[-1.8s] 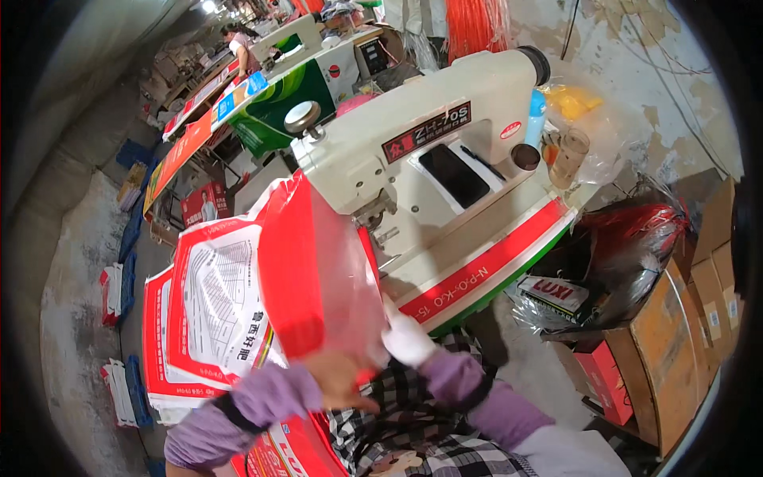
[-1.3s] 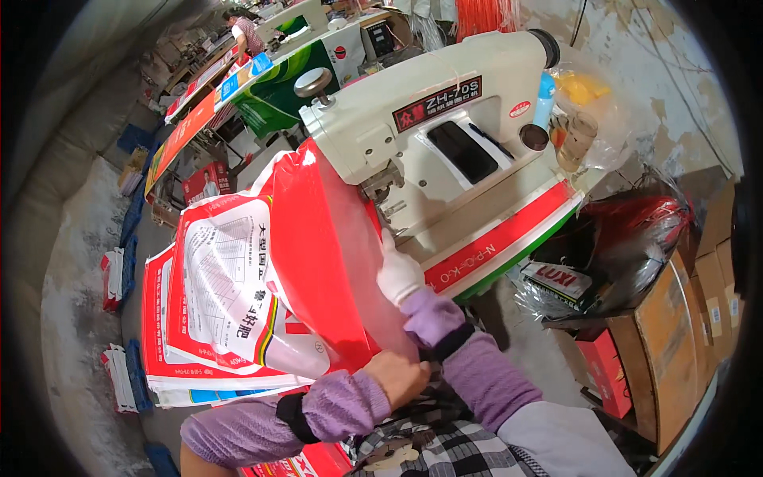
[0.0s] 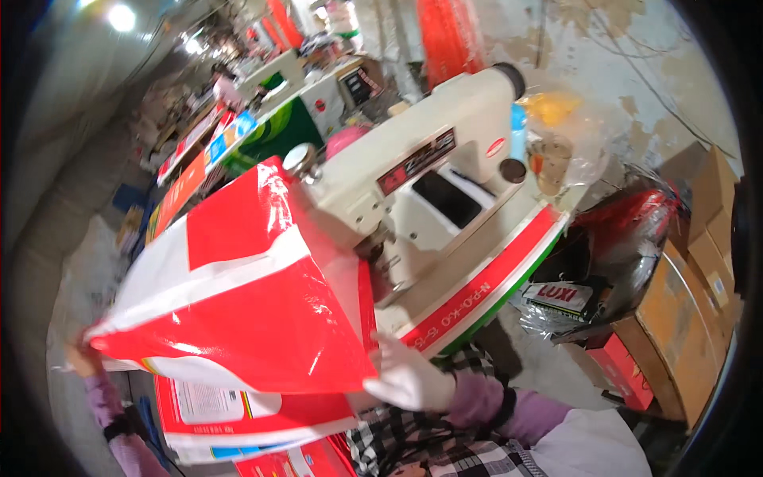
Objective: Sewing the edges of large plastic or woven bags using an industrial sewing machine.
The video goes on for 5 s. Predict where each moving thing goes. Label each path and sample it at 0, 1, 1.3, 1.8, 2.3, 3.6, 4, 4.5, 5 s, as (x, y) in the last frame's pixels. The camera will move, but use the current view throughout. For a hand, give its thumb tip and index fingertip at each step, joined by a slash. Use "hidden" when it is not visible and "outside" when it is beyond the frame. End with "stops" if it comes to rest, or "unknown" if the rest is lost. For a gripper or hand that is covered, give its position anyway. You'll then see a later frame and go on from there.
red and white LUXI woven bag: (244, 298) (267, 365) (284, 361) (267, 325) (248, 370) outside stops
red and white LUXI woven bag: (227, 405) (227, 405) (227, 405) (227, 405) (227, 405) (188, 410) (207, 385) (191, 395) (185, 422)
left hand: (98, 335)/(98, 329) (374, 295)/(368, 277) (407, 357)/(409, 339) (253, 417)/(252, 397) outside/(271, 471) (366, 405)/(354, 398) (355, 359)/(357, 358) (313, 374)/(314, 371) (334, 384)/(335, 381)
right hand: (366, 381)/(361, 376) (409, 426)/(423, 425) (436, 412)/(449, 411) (379, 396)/(379, 386) (340, 373)/(333, 348) (366, 432)/(363, 426) (406, 357)/(405, 356) (371, 357)/(376, 355) (328, 393)/(326, 389)

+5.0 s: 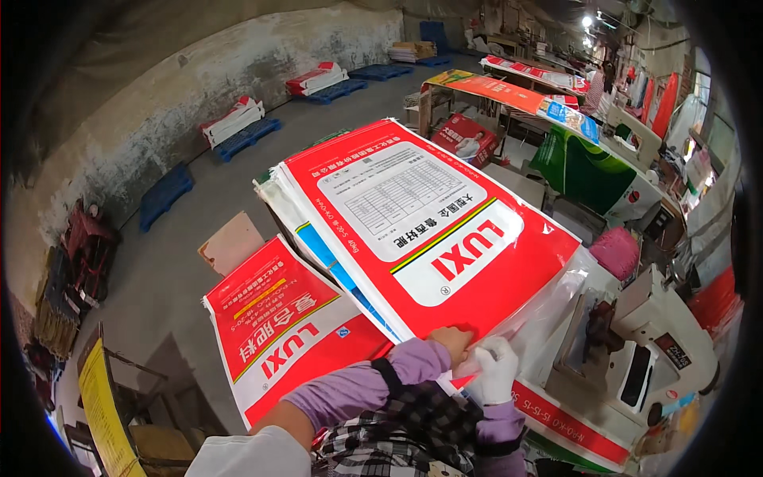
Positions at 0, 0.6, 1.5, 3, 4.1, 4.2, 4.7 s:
red and white LUXI woven bag: (423, 227) (519, 262) (519, 272) (583, 343) (628, 367) (629, 377) (583, 341)
left hand: (467, 345)/(465, 343) (442, 377)/(442, 368) (301, 362)/(306, 359) (565, 326)/(563, 319) (502, 441)/(502, 438) (469, 455)/(467, 449) (573, 312)/(573, 312)
right hand: (475, 353)/(478, 349) (443, 366)/(444, 359) (551, 343)/(551, 345) (507, 449)/(519, 436) (497, 428)/(513, 411) (509, 433)/(528, 416) (532, 394)/(562, 375)

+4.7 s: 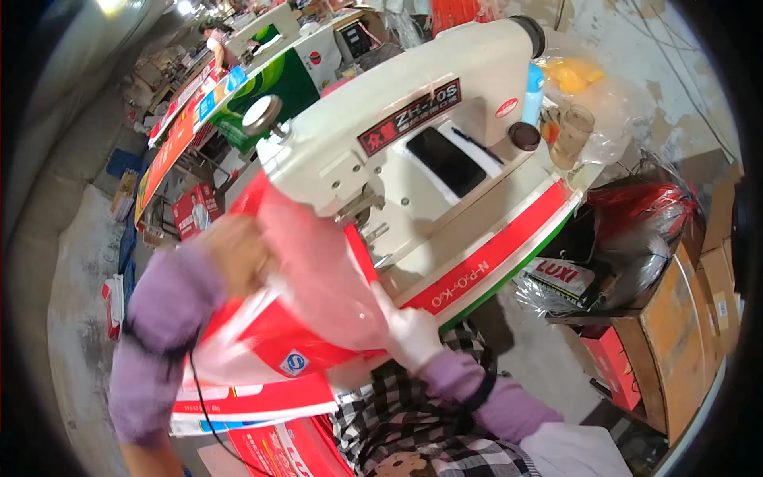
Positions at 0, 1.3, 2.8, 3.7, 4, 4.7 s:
red and white LUXI woven bag: (286, 304) (254, 317) (241, 319) (250, 346) (268, 335) (221, 358)
left hand: (251, 305)/(257, 299) (382, 361)/(383, 354) (118, 412)/(117, 400) (361, 303)/(360, 286) (309, 446)/(269, 418) (208, 455)/(216, 451)
right hand: (374, 328)/(369, 285) (398, 353)/(390, 341) (356, 406)/(347, 394) (388, 416)/(401, 411) (399, 372)/(408, 366) (310, 440)/(316, 430)

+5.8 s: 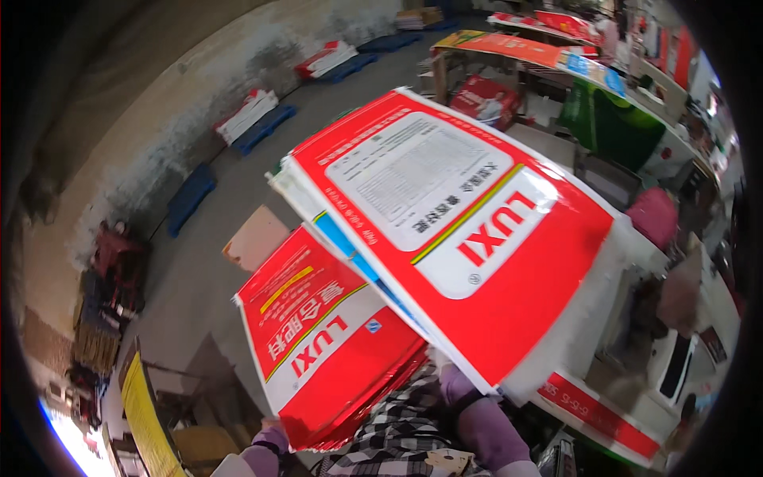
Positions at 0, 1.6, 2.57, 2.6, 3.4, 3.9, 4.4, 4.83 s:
red and white LUXI woven bag: (324, 340) (304, 333) stops
red and white LUXI woven bag: (453, 227) (453, 208) (434, 265) (438, 263) (353, 238) (492, 320) (515, 235) (494, 239)
left hand: (276, 419)/(270, 414) (493, 337)/(482, 334) (332, 390)/(340, 383) (330, 385)/(336, 379) (344, 93)/(350, 86) (608, 292)/(615, 300) (593, 302)/(593, 293) (512, 409)/(488, 413)
right hand: (429, 360)/(429, 356) (497, 349)/(499, 344) (583, 335)/(598, 324) (576, 338)/(588, 325) (410, 399)/(410, 388) (521, 476)/(528, 465) (560, 420)/(569, 403) (559, 371)/(575, 350)

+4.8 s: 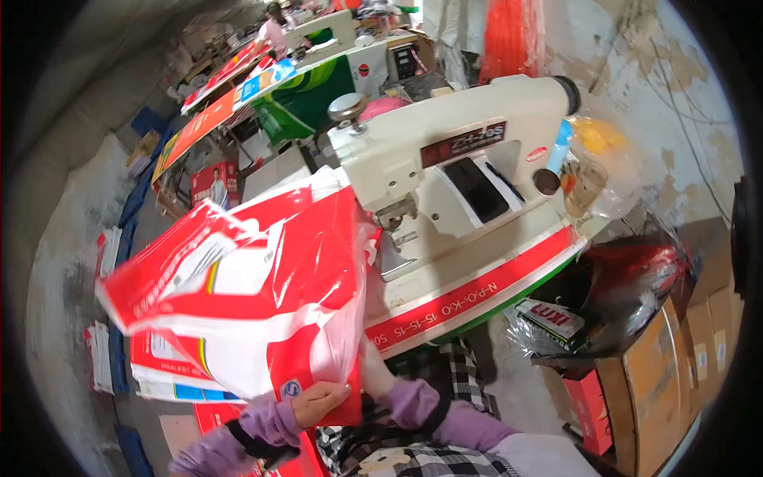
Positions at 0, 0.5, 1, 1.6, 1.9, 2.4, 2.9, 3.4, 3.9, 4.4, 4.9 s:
red and white LUXI woven bag: (262, 292) (305, 312) (341, 304) (297, 291) (295, 299) (304, 304) (319, 260) (273, 247) (273, 266) (270, 287) (246, 292)
left hand: (348, 389)/(346, 404) (380, 412)/(383, 403) (351, 275)/(358, 268) (390, 386)/(379, 364) (401, 377)/(406, 360) (410, 411)/(405, 407) (409, 402)/(404, 398) (162, 152)/(163, 154) (201, 209)/(203, 196) (148, 312)/(146, 290) (362, 247)/(362, 234)
right hand: (357, 330)/(352, 306) (403, 393)/(406, 353) (410, 359)/(410, 328) (396, 317)/(401, 292) (404, 337)/(393, 330) (400, 319)/(415, 292) (376, 264)/(381, 247) (359, 292)/(376, 298) (387, 368)/(390, 357) (349, 395)/(345, 382) (392, 395)/(407, 402)

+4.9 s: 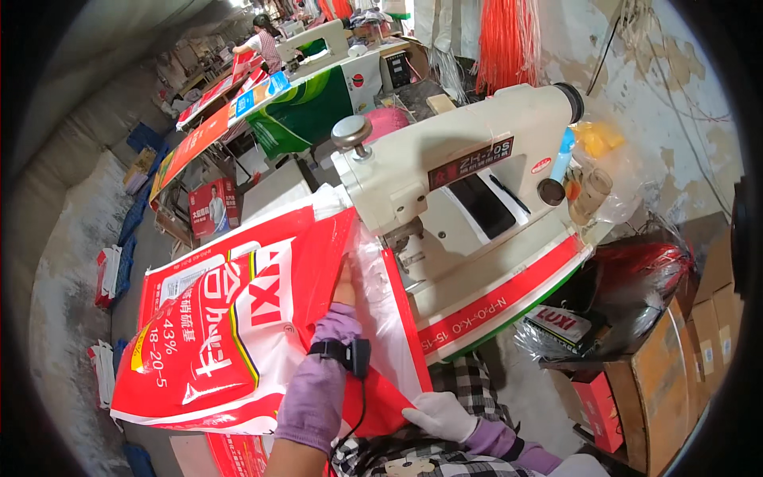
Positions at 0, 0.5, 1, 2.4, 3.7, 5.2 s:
red and white LUXI woven bag: (256, 328) (254, 330) (291, 322) outside (235, 470) (235, 470)
red and white LUXI woven bag: (173, 283) (173, 283) (173, 283) (173, 283) (230, 324) (233, 341)
left hand: (366, 267)/(365, 254) (390, 293)/(386, 268) (263, 408)/(242, 380) outside (316, 354)/(319, 350) (301, 424)/(294, 427)
right hand: (406, 414)/(420, 419) (393, 430)/(410, 431) (420, 376)/(420, 370) (326, 429)/(312, 421) (344, 348)/(356, 347) (322, 408)/(332, 400)

